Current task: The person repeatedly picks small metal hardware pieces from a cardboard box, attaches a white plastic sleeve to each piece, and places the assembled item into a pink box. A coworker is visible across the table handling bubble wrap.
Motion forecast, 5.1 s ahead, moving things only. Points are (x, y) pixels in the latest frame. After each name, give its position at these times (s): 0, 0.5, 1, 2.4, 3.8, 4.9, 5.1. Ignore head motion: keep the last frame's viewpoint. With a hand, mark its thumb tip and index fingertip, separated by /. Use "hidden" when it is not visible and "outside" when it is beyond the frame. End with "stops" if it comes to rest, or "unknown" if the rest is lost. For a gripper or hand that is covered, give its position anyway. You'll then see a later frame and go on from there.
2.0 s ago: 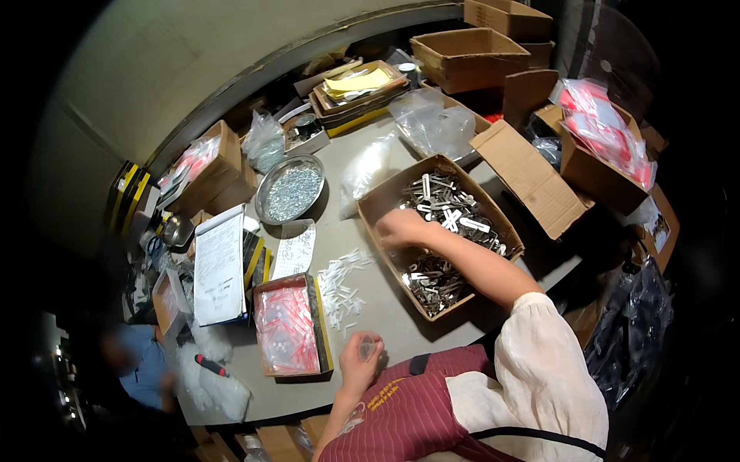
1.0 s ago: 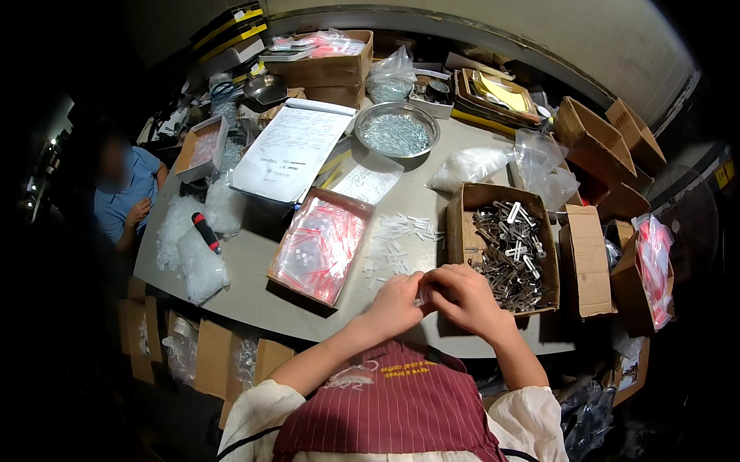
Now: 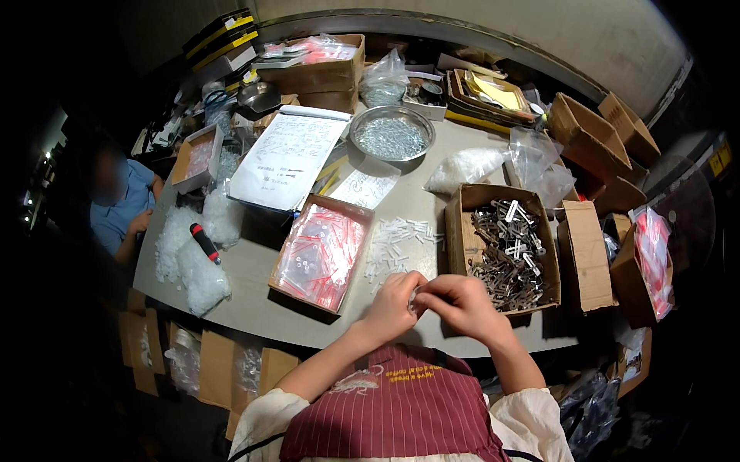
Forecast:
small clear zip bag: hidden hidden hidden (291, 276) hidden (287, 342) (300, 341)
left hand: (426, 298)/(422, 287) (415, 310)/(423, 301) (389, 289)/(389, 287) (272, 325)/(258, 306) (306, 346)/(298, 322) (300, 339)/(293, 330) (311, 334)/(303, 324)
right hand: (423, 299)/(427, 295) (438, 306)/(434, 296) (406, 295)/(408, 277) (326, 291)/(298, 280) (344, 367)/(310, 352) (393, 293)/(393, 281) (383, 286)/(392, 285)

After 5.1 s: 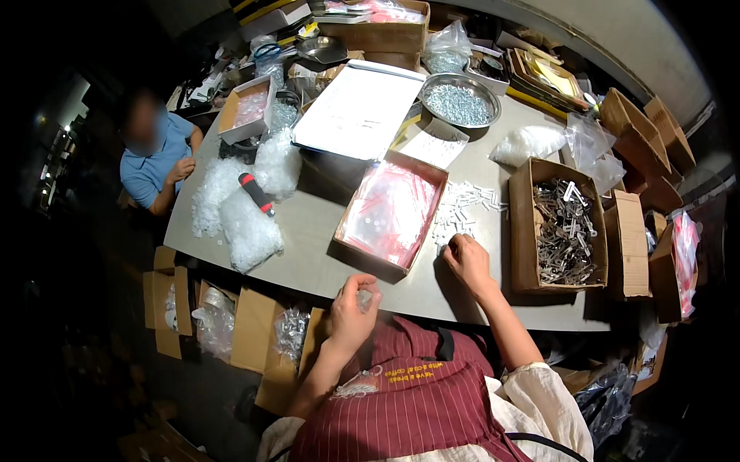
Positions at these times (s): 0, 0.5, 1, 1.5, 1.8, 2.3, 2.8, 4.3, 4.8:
small clear zip bag: (364, 299) (413, 289) (442, 279) (466, 270) (455, 268) (503, 251) (533, 237) (533, 240) (532, 233)
small white plastic sleeves: (444, 248) (444, 271) hidden hidden hidden hidden hidden hidden hidden
flat slotted metal bracket: hidden hidden hidden hidden (554, 210) (556, 242) (551, 234) (545, 248) (533, 243)
left hand: (377, 293)/(370, 281) (423, 291)/(422, 280) (467, 297)/(468, 281) (477, 273)/(474, 266) (466, 268)/(464, 263) (515, 255)/(512, 246) (546, 239)/(540, 235) (536, 261)/(543, 249) (518, 220)/(518, 208)
right hand: (447, 249)/(455, 249) (446, 279)/(451, 271) (475, 313)/(461, 297) (540, 205)/(543, 204) (550, 213)/(554, 207) (556, 243)/(551, 240) (562, 248)/(567, 239) (549, 238)/(546, 228) (547, 218)/(537, 215)

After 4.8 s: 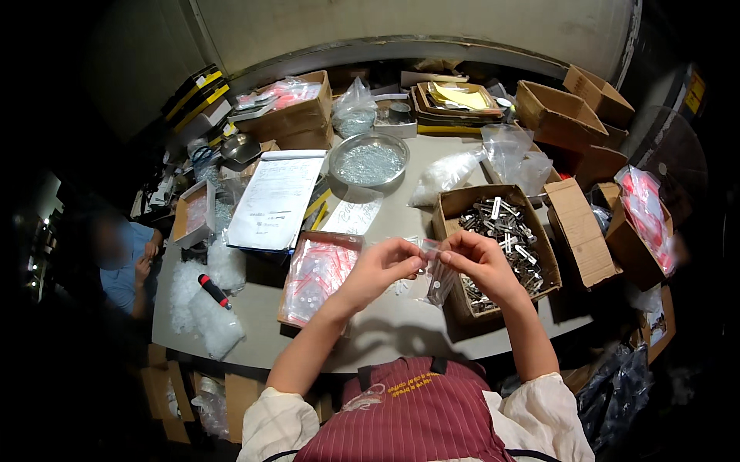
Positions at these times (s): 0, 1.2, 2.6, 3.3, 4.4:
small clear zip bag: (437, 274) (396, 319) (230, 381) (243, 389) hidden
flat slotted metal bracket: (441, 283) (399, 327) (231, 378) hidden hidden
small clear zip bag: hidden hidden hidden (356, 284) (318, 359)
left hand: (417, 268)/(420, 254) (383, 308)/(380, 304) (223, 390)/(227, 377) (239, 395)/(241, 385) (318, 363)/(306, 341)
right hand: (446, 255)/(438, 255) (413, 315)/(416, 310) (348, 304)/(344, 299) (357, 293)/(348, 266) (331, 365)/(316, 344)

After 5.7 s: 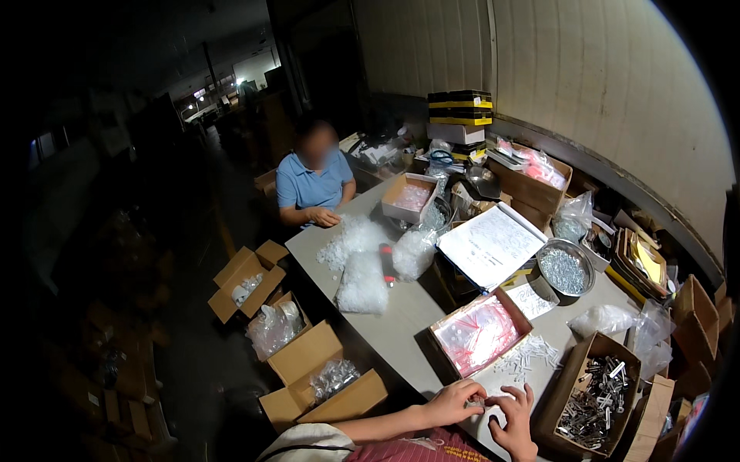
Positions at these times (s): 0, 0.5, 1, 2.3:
small clear zip bag: (475, 402) hidden hidden (510, 403)
left hand: (480, 409)/(482, 394) (478, 396)/(484, 386) (493, 417)/(499, 405) (510, 411)/(517, 398)
right hand: (491, 421)/(490, 404) (499, 403)/(507, 383) (509, 369)/(525, 357) (524, 412)/(524, 390)

